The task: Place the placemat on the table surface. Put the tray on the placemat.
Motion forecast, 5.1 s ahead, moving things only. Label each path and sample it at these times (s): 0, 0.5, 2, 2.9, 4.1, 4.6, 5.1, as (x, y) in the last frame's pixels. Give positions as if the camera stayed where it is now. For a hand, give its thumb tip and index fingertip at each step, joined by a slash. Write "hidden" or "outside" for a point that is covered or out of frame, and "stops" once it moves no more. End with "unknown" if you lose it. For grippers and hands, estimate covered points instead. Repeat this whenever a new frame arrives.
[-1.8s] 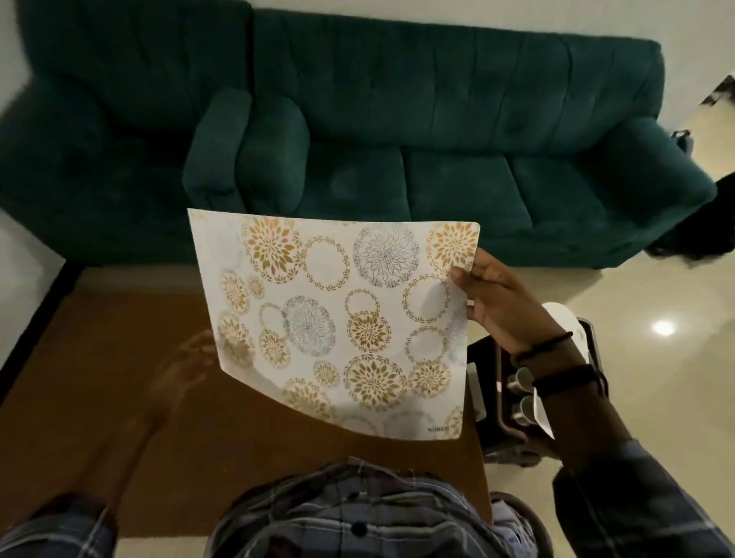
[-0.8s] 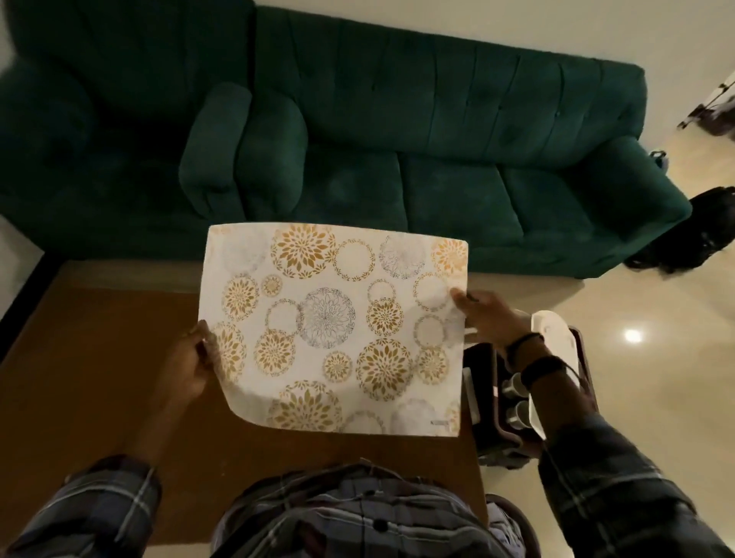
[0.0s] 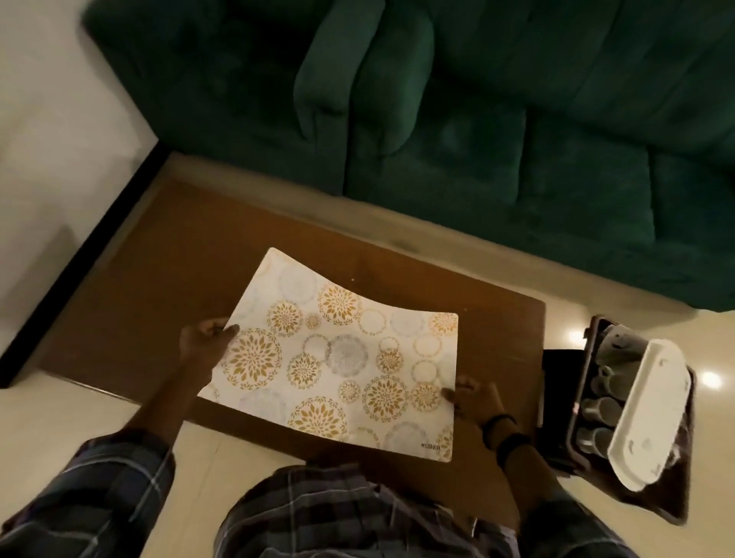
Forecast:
white floral placemat: (341, 366) (329, 358) (283, 324) stops
leaf-patterned serving tray: (650, 414) (650, 414) (650, 414) (664, 408) (559, 405) (412, 382) (380, 370)
left hand: (236, 330)/(228, 326) (231, 323)/(228, 317) (413, 411)/(415, 376) (578, 451)/(577, 418) (475, 365)/(465, 364) (364, 328)/(384, 344) (328, 349)/(335, 331)
right hand: (446, 396)/(448, 392) (407, 371)/(414, 367) (454, 422)/(491, 418) (654, 462)/(659, 482) (605, 446)/(599, 467) (513, 408)/(513, 418) (479, 387)/(482, 383)

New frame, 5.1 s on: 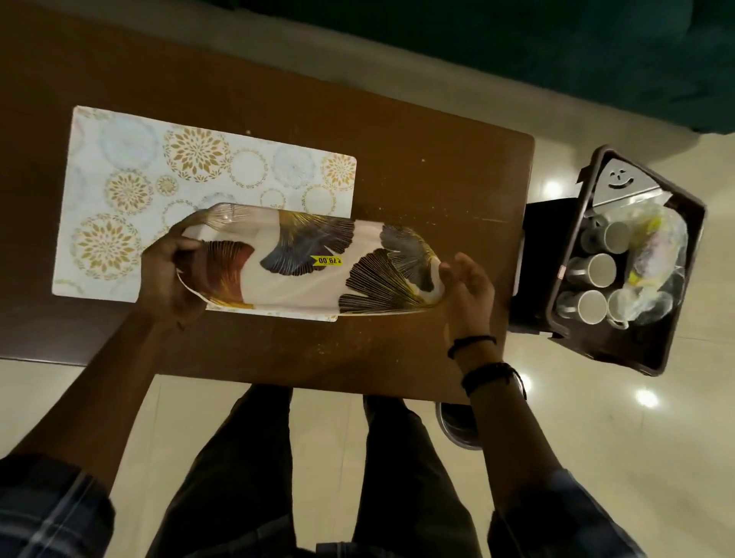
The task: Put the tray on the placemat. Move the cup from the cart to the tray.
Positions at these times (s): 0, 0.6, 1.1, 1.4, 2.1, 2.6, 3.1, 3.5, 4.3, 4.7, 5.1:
leaf-patterned serving tray: (310, 261) (232, 262) (229, 228) (233, 227) (228, 228) (205, 223) stops
brown plastic bin: (626, 260) (626, 260) (626, 260) (626, 260) (626, 260) (626, 260) (626, 260) (623, 255) (576, 264) (473, 243) (456, 239)
white cup: (595, 270) (595, 270) (595, 270) (595, 270) (595, 270) (595, 270) (595, 270) (595, 270) (538, 277) (438, 264) (421, 265)
white cup: (586, 306) (586, 306) (586, 306) (586, 306) (586, 306) (586, 306) (586, 306) (586, 306) (533, 319) (447, 308) (431, 309)
white cup: (609, 236) (609, 236) (609, 236) (609, 236) (609, 236) (609, 236) (609, 236) (609, 236) (564, 239) (450, 223) (430, 222)
white cup: (621, 307) (621, 307) (621, 307) (621, 307) (621, 307) (621, 307) (621, 307) (621, 307) (564, 318) (474, 297) (459, 295)
steel smiley napkin holder: (621, 183) (621, 183) (621, 183) (621, 183) (621, 183) (621, 183) (621, 183) (621, 183) (582, 181) (455, 159) (431, 157)
folded white tissue papers: (645, 201) (645, 201) (645, 201) (645, 201) (645, 201) (645, 201) (645, 201) (645, 201) (619, 199) (499, 162) (475, 161)
left hand: (195, 245)/(211, 215) (79, 230)/(80, 232) (90, 201)/(87, 192) (96, 208)/(91, 198) (131, 227)/(92, 200) (344, 253)/(328, 212) (531, 309)/(519, 269) (556, 309)/(538, 295) (486, 322)/(499, 296) (399, 323)/(403, 303) (388, 327)/(373, 301)
right hand: (438, 268)/(444, 262) (332, 278)/(329, 264) (304, 243)/(311, 231) (302, 235)/(306, 225) (294, 231)/(329, 210) (406, 261)/(450, 240) (614, 323)/(652, 325) (650, 334)/(671, 335) (618, 341)/(607, 348) (534, 303)/(531, 308) (517, 301)/(541, 301)

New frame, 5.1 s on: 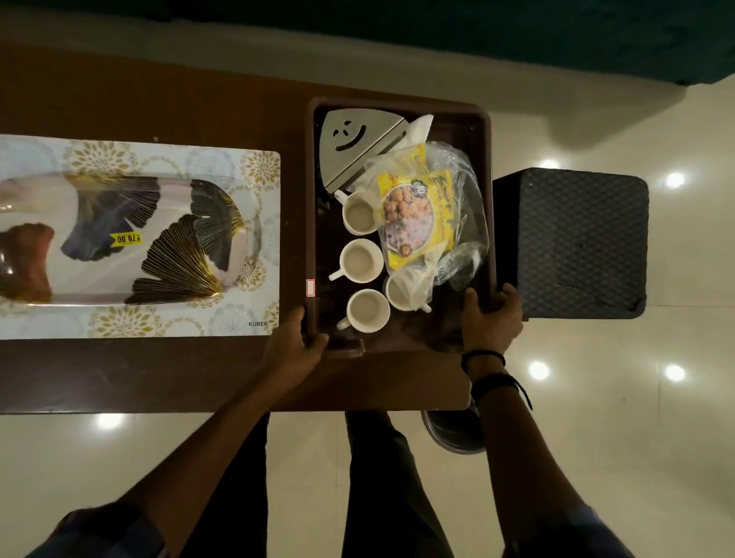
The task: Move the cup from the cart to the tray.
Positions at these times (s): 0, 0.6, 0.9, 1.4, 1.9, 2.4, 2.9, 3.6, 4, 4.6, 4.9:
white cup: (361, 261) (365, 266) (367, 268) (307, 267) (162, 274) (54, 261) (69, 268) (62, 272) stops
white cup: (367, 311) (367, 311) (365, 313) (361, 317) (226, 277) (125, 268) (117, 268) (123, 270) stops
white cup: (361, 213) (361, 213) (361, 213) (361, 213) (361, 213) (361, 213) (361, 213) (361, 213) (361, 213) (362, 227) (336, 228)
white cup: (407, 290) (407, 290) (407, 290) (407, 290) (407, 290) (407, 290) (407, 290) (407, 290) (407, 290) (395, 291) (365, 285)
left hand: (328, 335)/(312, 308) (356, 286)/(392, 244) (349, 277)/(377, 242) (306, 293)/(306, 234) (161, 304)/(135, 239) (59, 281)/(30, 227) (82, 293)/(55, 241) (180, 275)/(166, 213) (318, 276)/(332, 211) (359, 251)/(357, 197) (347, 256)/(326, 207)
right hand: (470, 290)/(500, 287) (341, 324)/(378, 281) (339, 322)/(378, 289) (338, 310)/(380, 299) (186, 280)/(235, 246) (106, 283)/(131, 238) (97, 287)/(118, 234) (243, 267)/(296, 227) (349, 289)/(384, 255) (384, 305)/(404, 266) (337, 294)/(371, 256)

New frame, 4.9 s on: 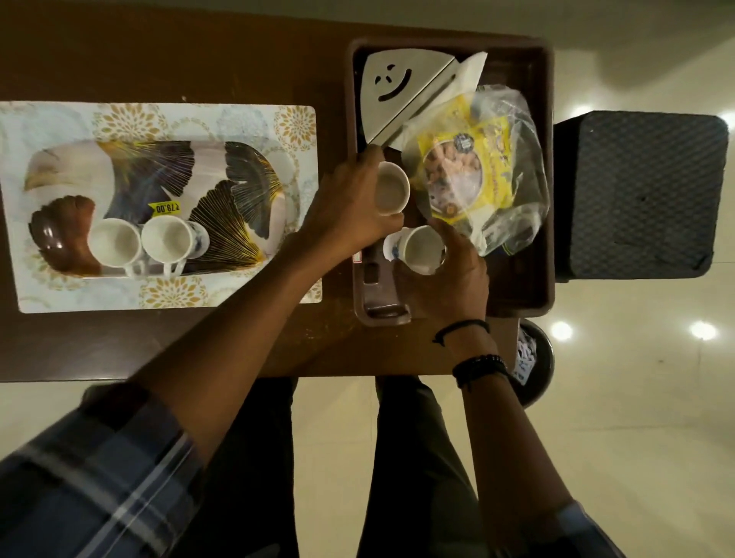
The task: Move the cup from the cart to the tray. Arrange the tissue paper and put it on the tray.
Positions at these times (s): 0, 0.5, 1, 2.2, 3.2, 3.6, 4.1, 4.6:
white cup: (388, 189) (172, 209) (96, 179) (113, 192) stops
white cup: (419, 250) (274, 199) (179, 187) (167, 195) stops
steel smiley napkin holder: (400, 87) (400, 87) (400, 87) (400, 87) (396, 83) (376, 84) (200, 158) (127, 127)
left hand: (402, 219)/(378, 165) (202, 225)/(159, 184) (107, 207)/(88, 143) (91, 197)/(69, 120) (273, 215)/(272, 167) (274, 182)/(273, 154) (192, 150)/(176, 148) (81, 145)/(39, 142)
right hand: (391, 259)/(426, 218) (245, 223)/(272, 165) (177, 206)/(167, 155) (195, 215)/(170, 144) (370, 127)/(371, 144) (357, 158)/(377, 133) (245, 211)/(254, 152) (165, 145)/(163, 115)

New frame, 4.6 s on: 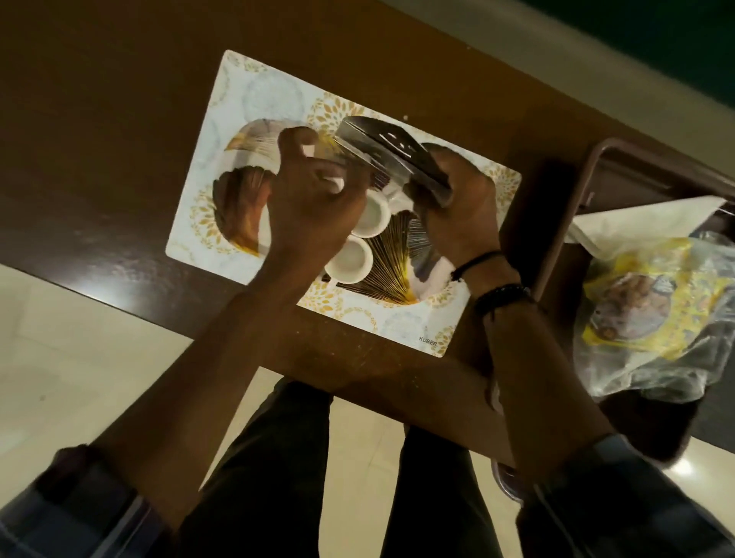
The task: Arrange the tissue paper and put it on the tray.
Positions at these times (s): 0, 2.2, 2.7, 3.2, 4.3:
steel smiley napkin holder: (393, 155) (346, 157) stops
left hand: (357, 165)/(310, 140) (417, 333)/(416, 288) (416, 349)/(421, 308) (420, 351)/(426, 312) unknown

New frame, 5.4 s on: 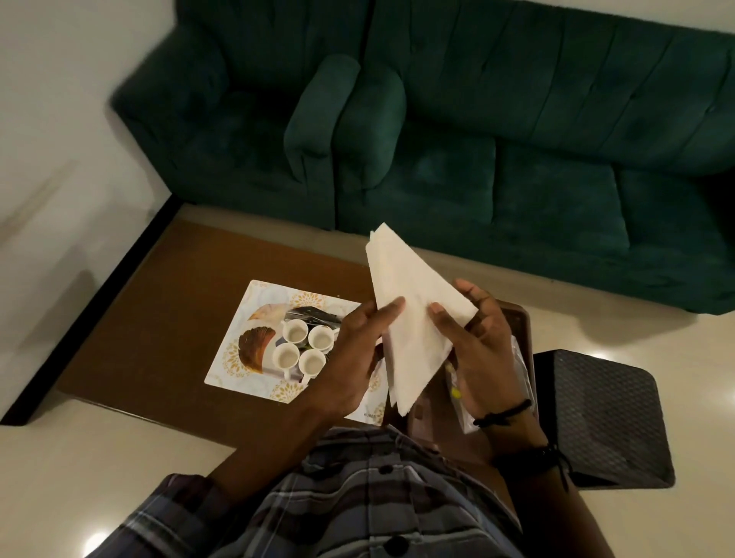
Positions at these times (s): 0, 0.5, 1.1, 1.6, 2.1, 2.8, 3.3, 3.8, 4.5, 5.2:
folded white tissue papers: (413, 313) (381, 310) (395, 309) (388, 306) (402, 301) (407, 306) (405, 300) (397, 299) (397, 301) (405, 320)
left hand: (403, 300)/(410, 296) (384, 288)/(397, 295) (400, 302)/(405, 292) (383, 299)/(386, 293) (397, 300)/(407, 290) (393, 307)/(378, 289) (390, 307)/(384, 304) (379, 302)/(386, 294) (391, 304)/(398, 295) (392, 316)/(395, 301)
right hand: (433, 313)/(448, 285) (384, 333)/(393, 300) (411, 308)/(402, 296) (443, 306)/(433, 275) (407, 315)/(408, 289) (414, 322)/(416, 295) (424, 316)/(422, 293) (404, 325)/(400, 299) (397, 325)/(419, 280) (408, 324)/(416, 291)

